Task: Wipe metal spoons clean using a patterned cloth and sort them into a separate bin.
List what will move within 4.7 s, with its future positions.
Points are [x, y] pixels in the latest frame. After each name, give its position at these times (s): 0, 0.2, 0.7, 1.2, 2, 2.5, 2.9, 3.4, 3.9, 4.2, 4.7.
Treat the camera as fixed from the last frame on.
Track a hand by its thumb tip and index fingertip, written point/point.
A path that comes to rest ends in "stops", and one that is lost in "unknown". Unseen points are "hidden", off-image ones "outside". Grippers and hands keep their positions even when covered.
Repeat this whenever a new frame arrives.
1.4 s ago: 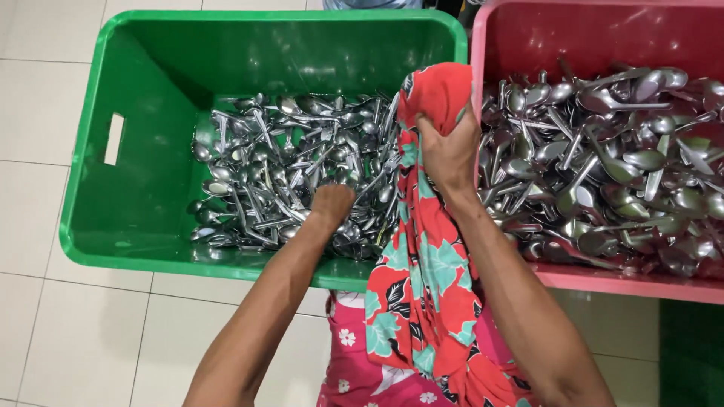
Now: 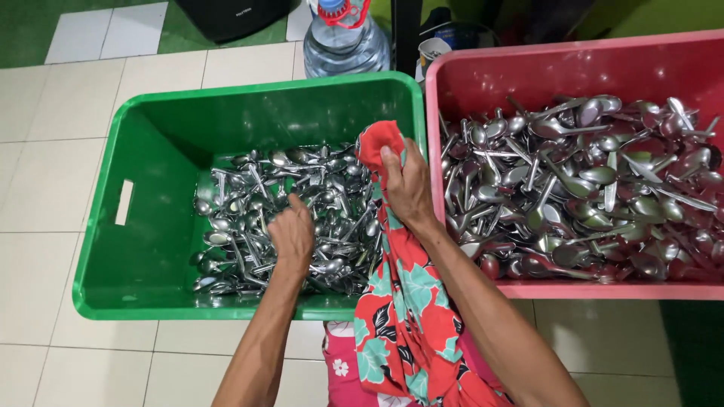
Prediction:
red floral cloth: [402, 288] [403, 289] [405, 300] [409, 312] [413, 316] [414, 313] [416, 314] [413, 312] [410, 308] [414, 312] [415, 315]
large metal spoon: hidden hidden [330, 188] [325, 195] [337, 191] [336, 196] [349, 202] [336, 199] [338, 186] [340, 177] [349, 176]
left hand: [297, 212]/[294, 209] [295, 202]/[294, 207] [317, 208]/[329, 218] [321, 208]/[337, 216] [329, 207]/[338, 222] [332, 207]/[344, 226] [345, 211]/[354, 225] [334, 207]/[347, 225] [335, 207]/[349, 216] [341, 219]/[347, 207] [338, 220]/[350, 224]
right hand: [388, 148]/[387, 152] [386, 148]/[389, 160] [371, 159]/[379, 146] [345, 206]/[331, 195] [356, 185]/[347, 186] [348, 197]/[343, 193] [352, 183]/[359, 188] [344, 198]/[343, 177] [359, 173]/[359, 158] [346, 196]/[342, 186] [343, 208]/[343, 197]

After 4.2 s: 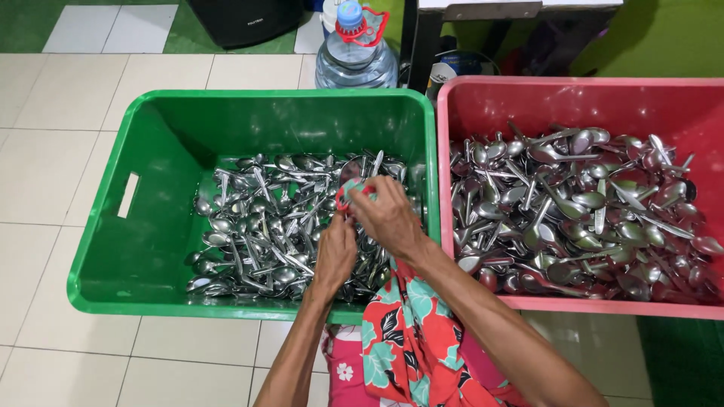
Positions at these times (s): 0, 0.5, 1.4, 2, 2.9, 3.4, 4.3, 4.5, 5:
red floral cloth: [413, 322] [414, 325] [414, 312] [413, 306] [407, 327] [406, 311] stops
large metal spoon: [350, 187] [358, 186] [348, 210] [356, 180] [337, 220] [341, 212] [341, 212] [348, 214] [346, 188]
left hand: [348, 226]/[354, 216] [344, 228]/[355, 232] [329, 226]/[342, 234] [389, 236]/[377, 251] [330, 204]/[353, 214] [343, 216]/[339, 211] [345, 228]/[338, 214] [344, 231]/[347, 216] [345, 212]/[325, 197]
right hand: [355, 205]/[352, 195] [351, 216]/[352, 205] [367, 192]/[380, 166] [379, 179]/[383, 177] [344, 212]/[339, 198] [392, 174]/[395, 160] [394, 173]/[389, 164] [402, 171]/[386, 168] [381, 175]/[381, 175]

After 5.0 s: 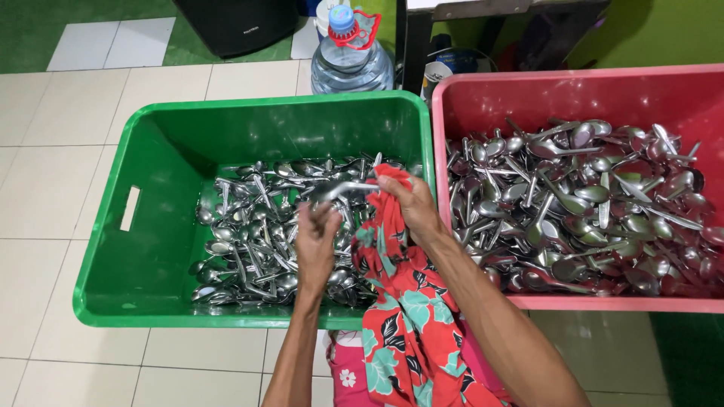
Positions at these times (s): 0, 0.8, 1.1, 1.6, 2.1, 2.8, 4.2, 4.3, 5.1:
red floral cloth: [409, 308] [407, 327] [410, 323] [411, 332] [410, 322] [402, 315] [406, 320] [407, 324] [408, 312]
large metal spoon: [339, 190] [336, 204] [357, 216] [343, 208] [343, 212] [318, 199] [346, 222] [348, 221] [367, 211]
left hand: [340, 214]/[321, 200] [343, 233]/[352, 234] [355, 237]/[361, 244] [330, 224]/[346, 241] [338, 230]/[351, 247] [338, 241]/[330, 244] [344, 243]/[351, 263] [347, 249]/[347, 268] [340, 235]/[340, 213]
right hand: [374, 175]/[374, 176] [343, 226]/[331, 212] [364, 190]/[358, 186] [338, 218]/[338, 206] [357, 195]/[350, 185] [380, 187]/[360, 174] [355, 207]/[353, 189] [341, 241]/[334, 228] [370, 199]/[376, 206]

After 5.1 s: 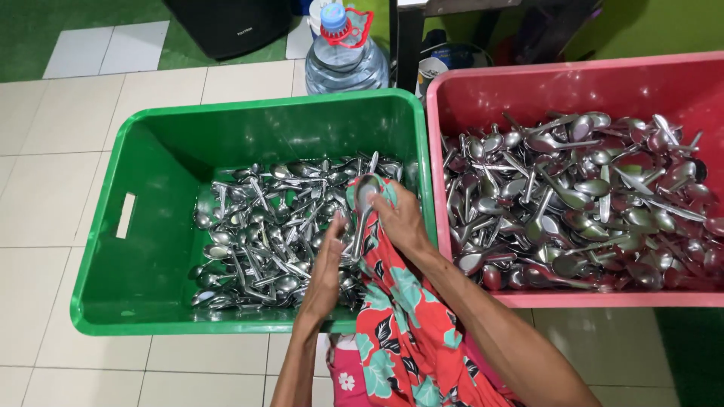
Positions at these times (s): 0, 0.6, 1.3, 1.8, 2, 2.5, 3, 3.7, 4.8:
red floral cloth: [407, 311] [401, 323] [406, 338] [406, 327] [404, 320] [406, 340] [402, 329] [404, 346] [406, 295]
large metal spoon: [363, 210] [336, 228] [321, 222] [334, 222] [340, 223] [318, 230] [295, 227] [255, 221] [613, 204]
left hand: [336, 235]/[336, 213] [309, 198]/[343, 191] [302, 195]/[322, 184] [325, 202]/[352, 201] [332, 205]/[345, 199] [298, 209]/[301, 197] [282, 198]/[333, 179] [208, 211]/[203, 199] [307, 237]/[300, 237]
right hand: [367, 198]/[372, 205] [343, 212]/[355, 219] [342, 254]/[332, 255] [348, 231]/[338, 216] [361, 208]/[352, 197] [346, 257]/[334, 255] [342, 235]/[335, 222] [345, 263]/[343, 251] [400, 183]/[403, 182]

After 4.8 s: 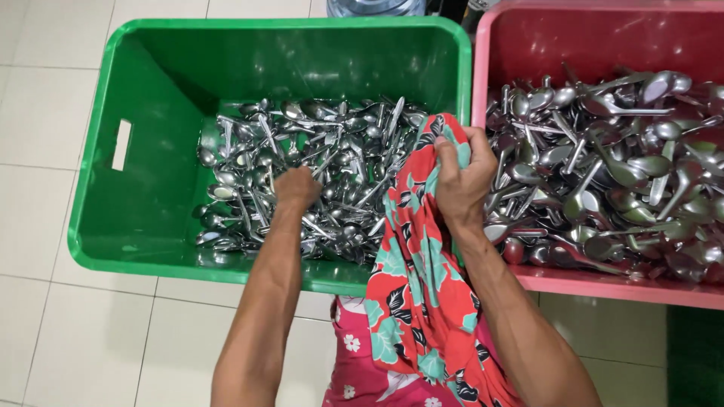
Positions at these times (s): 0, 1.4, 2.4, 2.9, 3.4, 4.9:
red floral cloth: [428, 271] [418, 272] [421, 280] [424, 289] [423, 280] [422, 288]
long-handled metal spoon: hidden hidden [359, 151] [353, 177] [370, 179] [362, 160]
left hand: [317, 189]/[308, 188] [363, 180]/[375, 174] [336, 183]/[346, 209] [348, 188]/[344, 212] [359, 195]/[353, 215] [341, 188]/[352, 183]
right hand: [434, 141]/[437, 140] [429, 141]/[432, 138] [395, 137]/[384, 119] [379, 164]/[370, 155] [406, 144]/[399, 122] [390, 152]/[396, 132]

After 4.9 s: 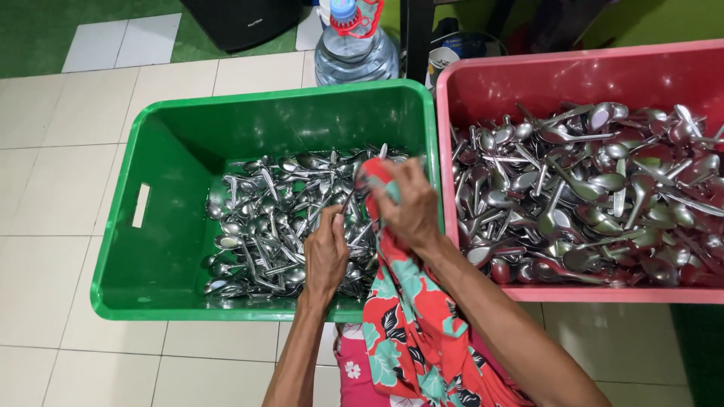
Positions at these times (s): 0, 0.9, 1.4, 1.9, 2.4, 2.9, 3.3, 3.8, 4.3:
long-handled metal spoon: [352, 194] [352, 200] [364, 203] [357, 206] [356, 210] [339, 182] [314, 182] [350, 165] [344, 204]
left hand: [334, 220]/[344, 216] [341, 219]/[353, 221] [349, 227]/[354, 232] [343, 224]/[353, 231] [335, 229]/[346, 231] [395, 238]/[378, 231] [321, 188]/[331, 166] [334, 190]/[365, 190] [324, 247]/[331, 240]
right hand: [374, 186]/[377, 169] [368, 199]/[359, 189] [390, 175]/[383, 167] [377, 188]/[372, 179] [380, 186]/[381, 172] [380, 176]/[386, 192] [349, 209]/[356, 225] [351, 216]/[337, 211] [373, 186]/[365, 174]

